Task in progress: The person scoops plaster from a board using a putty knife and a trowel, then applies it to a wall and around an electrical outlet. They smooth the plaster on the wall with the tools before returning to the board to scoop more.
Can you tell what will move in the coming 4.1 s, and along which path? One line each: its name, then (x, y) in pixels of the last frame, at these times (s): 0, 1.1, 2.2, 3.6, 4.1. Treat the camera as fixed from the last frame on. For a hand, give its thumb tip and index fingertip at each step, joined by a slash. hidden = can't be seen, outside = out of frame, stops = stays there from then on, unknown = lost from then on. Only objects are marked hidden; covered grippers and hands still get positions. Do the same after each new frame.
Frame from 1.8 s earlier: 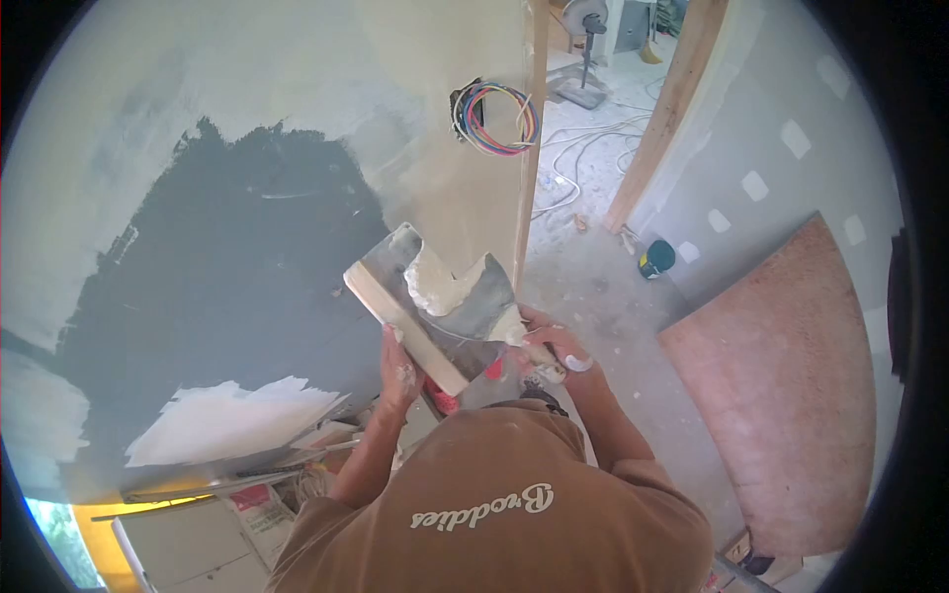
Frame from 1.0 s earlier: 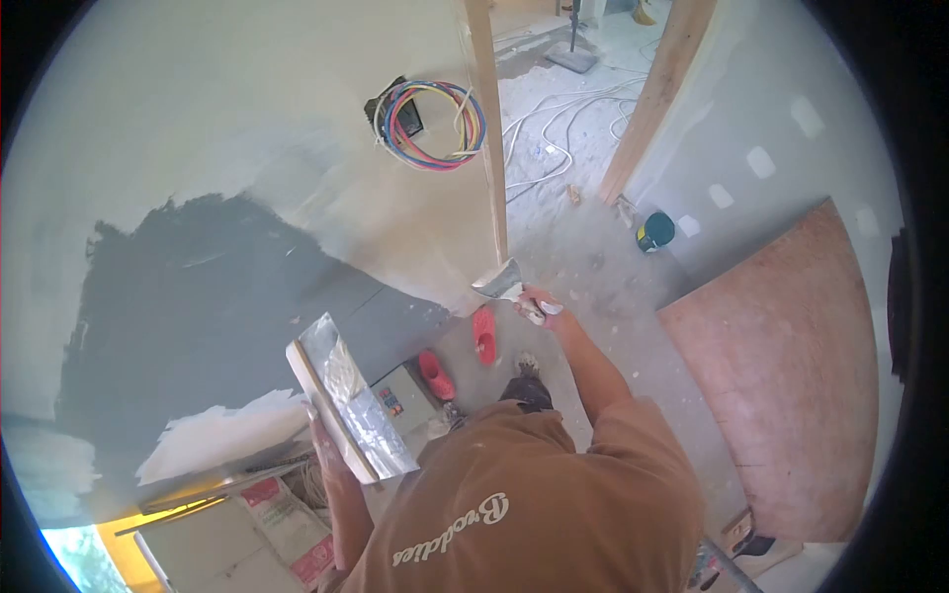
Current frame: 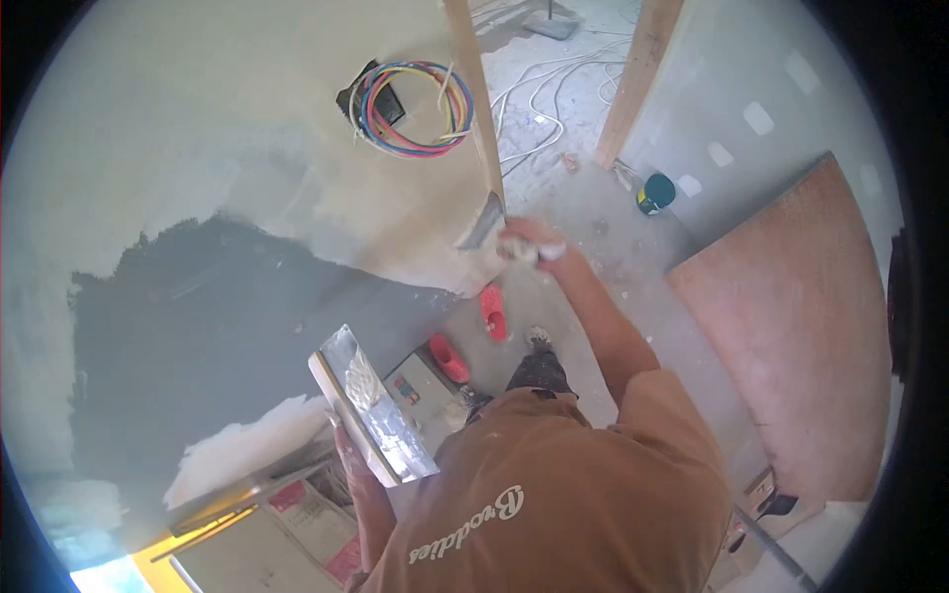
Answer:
wide metal trowel with wooden grip: (372, 408) (369, 406) (387, 404) (392, 304) (425, 339)
putty knife: (491, 233) (489, 292) (490, 221) (532, 346) (472, 330)
left hand: (338, 418)/(359, 395) (326, 407)/(345, 387) (348, 407)/(376, 388) (354, 333)/(369, 310) (397, 353)/(404, 332)
right hand: (504, 232)/(496, 223) (482, 298)/(491, 271) (498, 194)/(493, 200) (553, 372)/(546, 339) (501, 361)/(483, 328)

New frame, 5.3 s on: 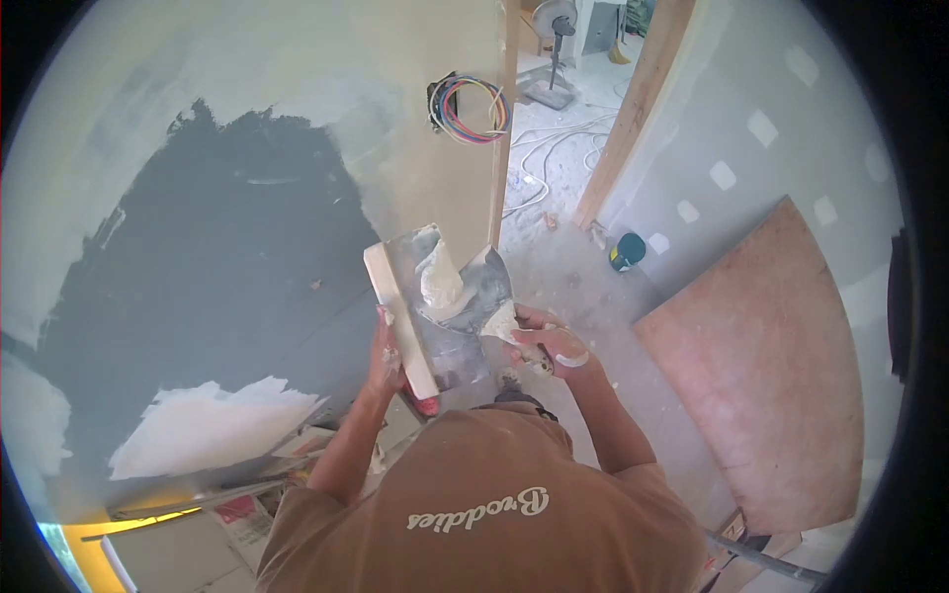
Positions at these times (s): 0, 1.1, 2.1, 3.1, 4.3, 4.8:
wide metal trowel with wooden grip: (420, 311) (384, 391) (378, 391) (369, 375) (390, 394) (385, 381)
putty knife: (491, 310) (479, 281) (478, 301) (481, 240) (479, 282) (475, 263)
left hand: (377, 305)/(404, 300) (342, 385)/(369, 375) (335, 387)/(359, 376) (325, 372)/(358, 352) (350, 400)/(375, 387) (344, 381)/(372, 369)
right hand: (515, 331)/(497, 314) (479, 279)/(477, 280) (480, 300)/(479, 301) (490, 228)/(485, 234) (480, 280)/(478, 282) (475, 255)/(474, 260)

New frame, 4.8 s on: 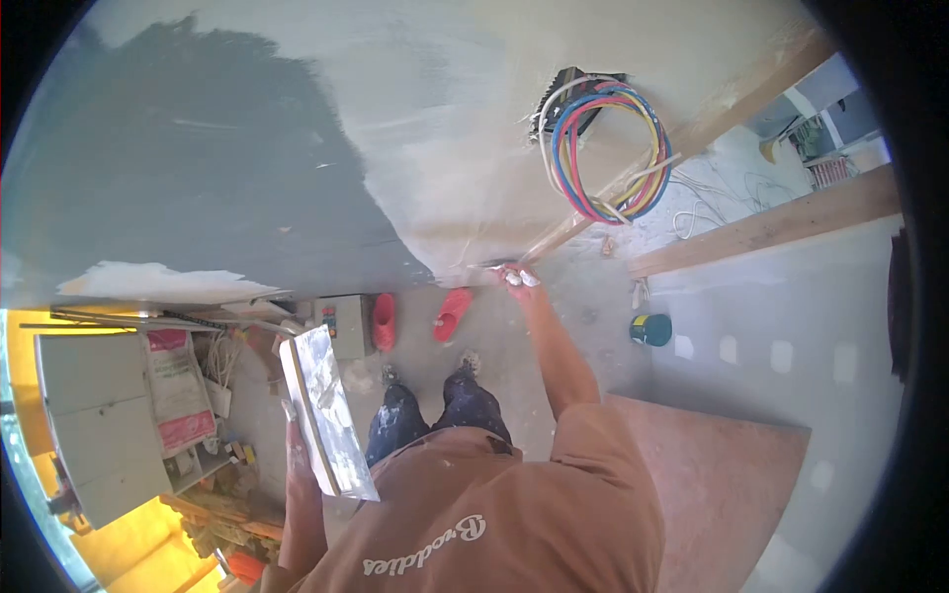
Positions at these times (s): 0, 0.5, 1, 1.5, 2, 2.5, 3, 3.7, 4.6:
wide metal trowel with wooden grip: (326, 414) (318, 416) (318, 405) (329, 404) (291, 416) (319, 439) (284, 395) (357, 387) (381, 388)
putty knife: (501, 267) (557, 240) (614, 265) (359, 440) (503, 433) (676, 364) (794, 320) (635, 352) (434, 442)
coil of colored wires: (607, 153) (607, 153) (607, 153) (607, 153) (607, 153) (597, 108) (656, 103) (597, 196) (597, 196)
left hand: (285, 399)/(320, 386) (273, 396)/(316, 381) (277, 385)/(323, 383) (291, 381)/(329, 380) (246, 404)/(290, 392) (271, 427)/(315, 414) (238, 375)/(285, 369) (306, 366)/(354, 357) (357, 397)/(367, 367)
right hand: (507, 261)/(503, 261) (588, 224)/(558, 232) (676, 285)/(625, 244) (384, 473)/(378, 447) (470, 450)/(480, 432) (585, 309)/(623, 304) (699, 248)/(729, 280) (585, 345)/(587, 337) (451, 477)/(433, 457)

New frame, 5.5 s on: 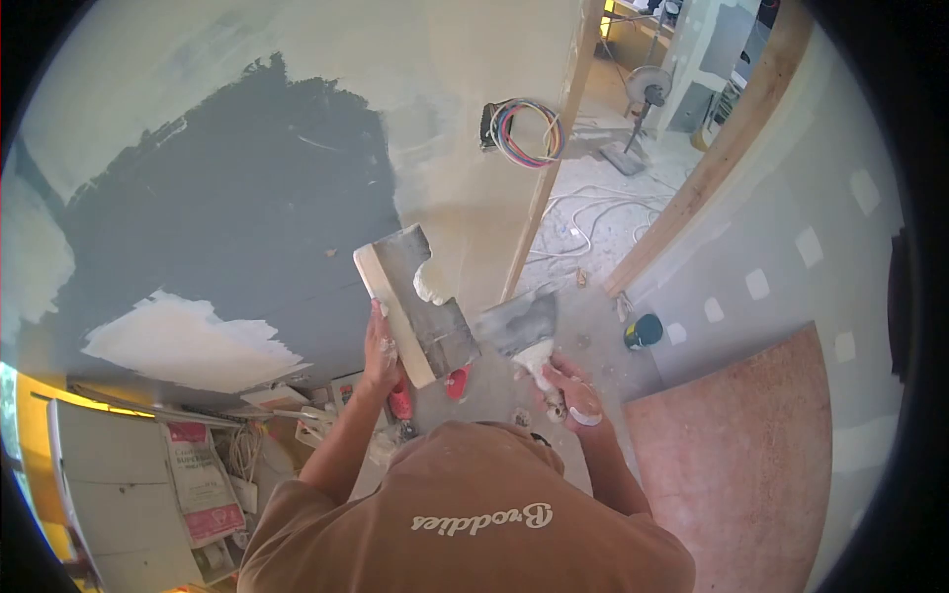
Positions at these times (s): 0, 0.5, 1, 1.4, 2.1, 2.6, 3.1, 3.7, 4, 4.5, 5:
wide metal trowel with wooden grip: (415, 307) (431, 319) (395, 339) (368, 350) (377, 341) (382, 347) (387, 345) (385, 348) (430, 337) (412, 301) (425, 312)
putty knife: (526, 339) (501, 328) (515, 222) (508, 183) (501, 232) (504, 182) (510, 236) (499, 254) (469, 324) (534, 330) (488, 331)
left hand: (374, 300)/(397, 292) (392, 305)/(417, 303) (356, 317)/(390, 318) (329, 331)/(361, 331) (341, 326)/(370, 327) (348, 329)/(376, 329) (351, 329)/(379, 330) (349, 331)/(377, 332) (402, 317)/(424, 316) (374, 288)/(400, 287) (383, 298)/(400, 296)
right hand: (542, 366)/(531, 353) (531, 355)/(511, 346) (518, 262)/(521, 229) (508, 223)/(517, 185) (501, 268)/(509, 234) (513, 217)/(525, 178) (509, 273)/(517, 239) (503, 290)/(507, 261) (496, 357)/(482, 324) (534, 359)/(535, 334) (520, 354)/(499, 346)

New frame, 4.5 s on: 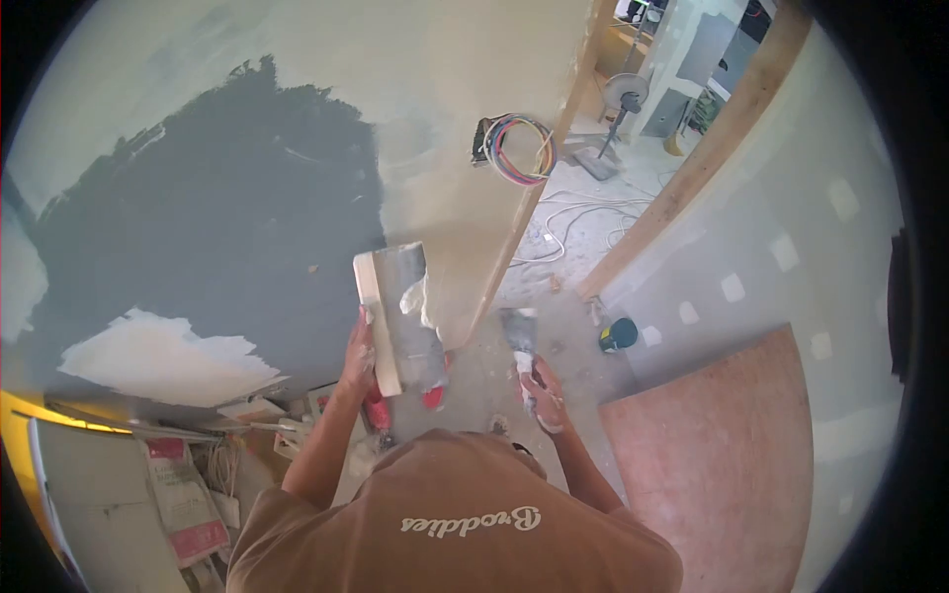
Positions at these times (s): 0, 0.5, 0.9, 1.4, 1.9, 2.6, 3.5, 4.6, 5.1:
wide metal trowel with wooden grip: (399, 319) (413, 330) (404, 350) (359, 371) (356, 373) (414, 353) (423, 357) (394, 386) (436, 343)
putty knife: (522, 345) (480, 350) (513, 299) (497, 198) (489, 227) (436, 345) (492, 309) (476, 275) (465, 339)
left hand: (360, 306)/(386, 304) (370, 317)/(386, 313) (366, 325)/(396, 326) (318, 353)/(347, 345) (316, 356)/(348, 353) (381, 334)/(408, 334) (393, 348)/(400, 339) (369, 385)/(366, 372) (413, 324)/(437, 335)
right hand: (524, 375)/(523, 350) (512, 373)/(490, 364) (530, 330)/(512, 319) (500, 240)/(514, 201) (483, 259)/(494, 225) (473, 377)/(452, 348) (505, 341)/(488, 327) (476, 306)/(481, 276) (507, 369)/(481, 343)

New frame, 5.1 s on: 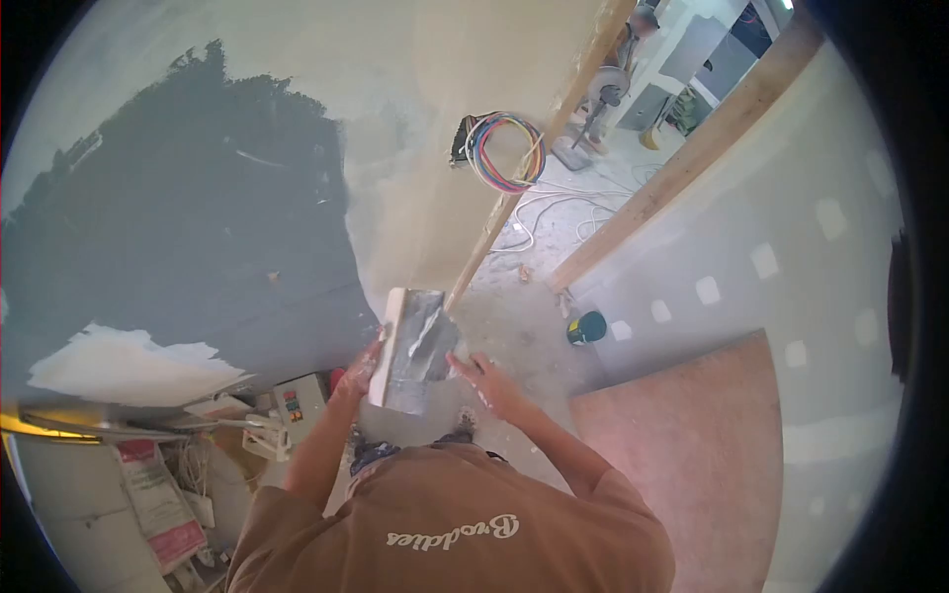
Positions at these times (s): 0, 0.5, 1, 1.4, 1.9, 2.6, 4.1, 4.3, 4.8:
wide metal trowel with wooden grip: (405, 350) (364, 384) (354, 397) (358, 394) (412, 353) (391, 357) (442, 340) (447, 347) (444, 385)
putty knife: (436, 348) (501, 225) (463, 248) (454, 283) (435, 371) (451, 336) (467, 353) (492, 351) (480, 391)
left hand: (381, 330)/(405, 340) (331, 361)/(363, 364) (322, 378)/(347, 374) (330, 379)/(353, 381) (387, 337)/(407, 335) (369, 355)/(373, 338) (422, 334)/(431, 330) (428, 344)/(431, 335) (413, 386)/(429, 365)
right hand: (479, 379)/(453, 353) (506, 261)/(511, 220) (469, 283)/(474, 248) (456, 310)/(462, 283) (457, 394)/(448, 365) (469, 358)/(449, 360) (495, 379)/(478, 356) (506, 372)/(497, 351) (521, 404)/(509, 389)

